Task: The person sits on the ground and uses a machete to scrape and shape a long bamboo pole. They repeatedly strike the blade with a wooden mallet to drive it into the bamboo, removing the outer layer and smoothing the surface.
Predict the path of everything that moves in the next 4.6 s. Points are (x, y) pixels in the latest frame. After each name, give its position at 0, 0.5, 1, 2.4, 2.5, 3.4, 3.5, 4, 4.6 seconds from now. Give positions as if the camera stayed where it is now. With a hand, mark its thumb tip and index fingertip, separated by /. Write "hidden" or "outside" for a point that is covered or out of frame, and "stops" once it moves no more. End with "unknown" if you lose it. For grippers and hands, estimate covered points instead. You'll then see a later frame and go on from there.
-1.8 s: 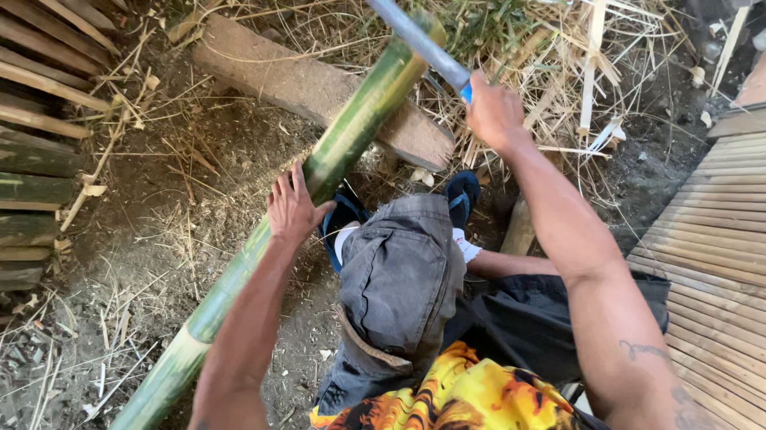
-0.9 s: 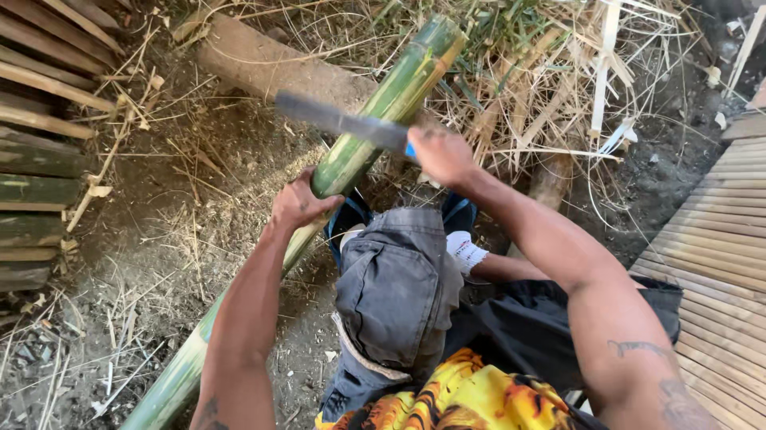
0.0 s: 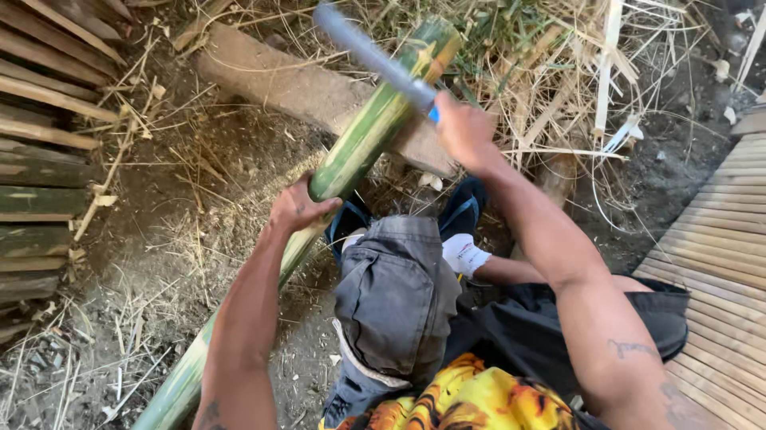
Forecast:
green bamboo pole: (299, 244) (300, 243) (299, 245) (268, 256) (267, 257) (273, 252) stops
machete with blue handle: (385, 66) (368, 98) (390, 72) (384, 90) (368, 144) (368, 132) (370, 144) (447, 59) (424, 62)
right hand: (442, 117)/(443, 106) (437, 128)/(438, 122) (445, 125)/(446, 115) (447, 131)/(444, 118) (439, 142)/(437, 136) (435, 145)/(434, 144) (434, 143)/(436, 142) (478, 102)/(479, 89) (453, 109)/(453, 103)

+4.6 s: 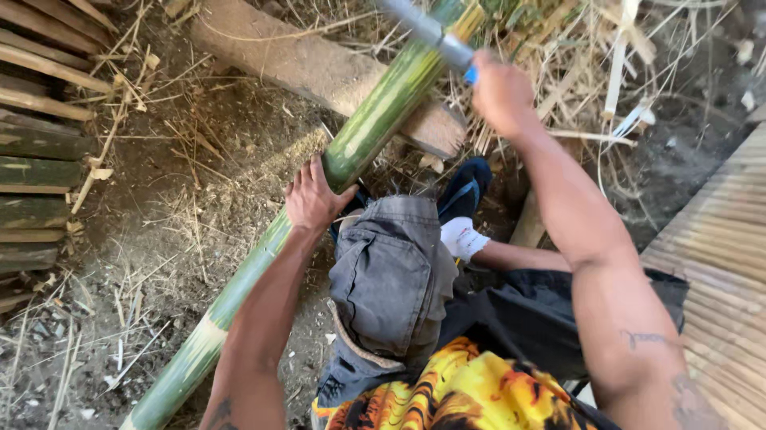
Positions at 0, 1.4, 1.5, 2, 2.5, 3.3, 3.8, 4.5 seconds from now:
green bamboo pole: (278, 232) (270, 239) (299, 236) (303, 237) (303, 237) (302, 239) (306, 239) (273, 237)
machete with blue handle: (440, 39) (425, 45) (412, 44) (486, 33) (409, 57) (428, 51) (514, 19) (367, 124)
left hand: (358, 189)/(316, 153) (348, 195)/(315, 154) (347, 197)/(314, 157) (349, 199)/(317, 158) (348, 198)/(316, 159) (345, 202)/(315, 162) (351, 200)/(316, 160) (350, 199)/(316, 160)
right hand: (468, 90)/(468, 85) (461, 87)/(461, 83) (458, 94)/(459, 91) (501, 82)/(508, 66) (463, 114)/(463, 97) (460, 100)/(462, 90) (504, 65)/(515, 52) (428, 133)/(436, 128)

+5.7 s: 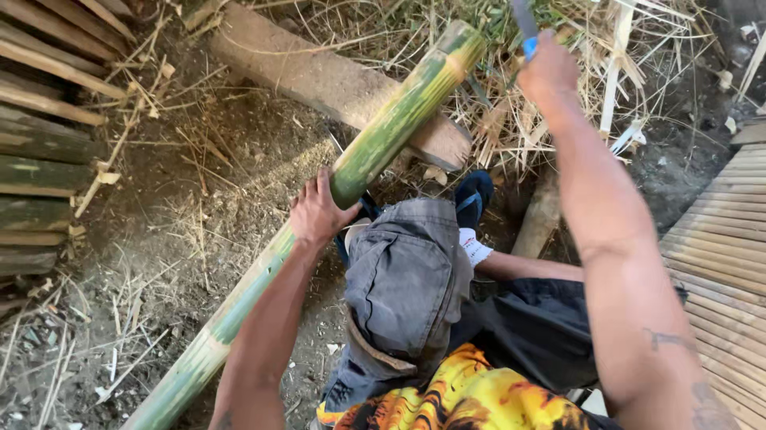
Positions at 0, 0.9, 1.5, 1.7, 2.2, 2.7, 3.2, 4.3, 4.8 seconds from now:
green bamboo pole: (284, 242) (272, 246) (301, 250) (302, 248) (302, 246) (302, 245) (303, 248) (278, 248) (281, 241)
machete with blue handle: (527, 26) (421, 54) (474, 56) (357, 156) (397, 79) (379, 100) (508, 42) (415, 68) (480, 37)
left hand: (361, 206)/(323, 164) (348, 206)/(313, 175) (347, 211)/(315, 177) (343, 211)/(316, 170) (343, 209)/(311, 172) (344, 208)/(312, 167) (347, 209)/(315, 170) (354, 210)/(315, 169) (356, 206)/(316, 166)
right hand: (528, 68)/(538, 49) (453, 108)/(456, 94) (487, 99)/(492, 83) (442, 134)/(441, 122) (456, 118)/(454, 108) (425, 142)/(443, 129) (501, 81)/(510, 65) (465, 123)/(465, 107) (499, 85)/(503, 70)

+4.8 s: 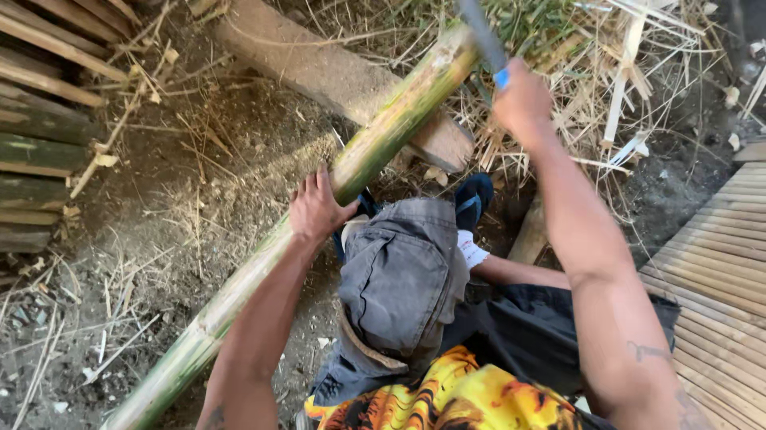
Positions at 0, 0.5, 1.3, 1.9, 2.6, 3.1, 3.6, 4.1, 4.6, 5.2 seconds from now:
green bamboo pole: (281, 235) (285, 241) (284, 244) (286, 247) (284, 247) (284, 291) (229, 273) (261, 249) (267, 247) (270, 244)
machete with blue handle: (487, 42) (422, 58) (461, 61) (434, 63) (543, 42) (486, 19) (466, 69) (456, 84) (447, 82) (451, 95)
left hand: (357, 204)/(319, 162) (360, 206)/(319, 165) (360, 209)/(320, 168) (361, 212)/(321, 170) (362, 216)/(323, 166) (336, 265)/(309, 202) (312, 252)/(282, 197) (368, 196)/(334, 150) stops
right hand: (503, 89)/(509, 75) (464, 110)/(464, 93) (485, 105)/(491, 92) (484, 110)/(486, 95) (527, 75)/(543, 71) (461, 45)/(475, 40) (441, 107)/(453, 103) (454, 118)/(465, 109) (449, 114)/(464, 109) (461, 138)/(475, 128)

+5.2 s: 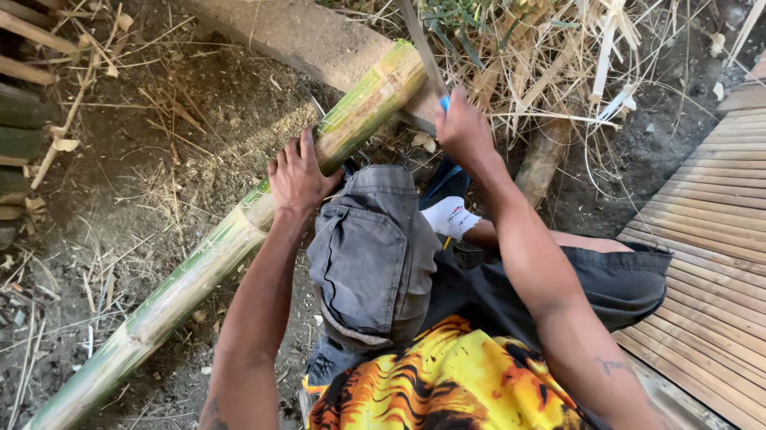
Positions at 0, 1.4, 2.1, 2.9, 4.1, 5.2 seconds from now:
green bamboo pole: (242, 227) (231, 226) (213, 221) (211, 247) (213, 223) (221, 232)
machete with blue handle: (429, 60) (439, 81) (418, 39) (413, 57) (411, 58) (401, 51)
left hand: (347, 174)/(304, 124) (338, 169)/(309, 123) (328, 166)/(312, 123) (331, 176)/(318, 137) (337, 158)/(311, 111) (344, 161)/(307, 101)
right hand: (440, 107)/(455, 96) (446, 125)/(461, 115) (417, 73)/(435, 61) (414, 92)/(433, 85) (412, 92)/(431, 80) (403, 88)/(421, 76)

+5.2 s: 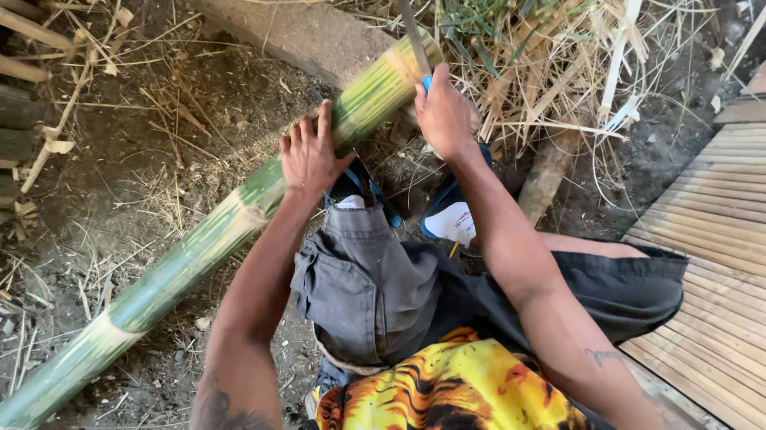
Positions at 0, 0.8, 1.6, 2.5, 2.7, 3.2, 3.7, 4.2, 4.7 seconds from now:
green bamboo pole: (227, 225) (224, 216) (221, 211) (212, 216) (209, 213) (220, 227) (229, 225) (219, 223) (212, 222)
machete with blue handle: (418, 50) (426, 74) (423, 75) (420, 84) (426, 83) (419, 60) (425, 88) (416, 97) (415, 99)
left hand: (354, 159)/(320, 97) (352, 153)/(321, 92) (347, 145)/(320, 88) (338, 143)/(323, 92) (341, 140)/(329, 92) (354, 158)/(331, 111) (354, 157)/(316, 101) (347, 157)/(314, 101) (338, 155)/(316, 110)
right hand: (417, 88)/(436, 77) (434, 130)/(448, 124) (428, 127)/(442, 117) (431, 155)/(445, 145) (433, 148)/(453, 129) (416, 93)/(435, 84) (431, 162)/(447, 149) (428, 167)/(445, 151) (423, 164)/(439, 155)

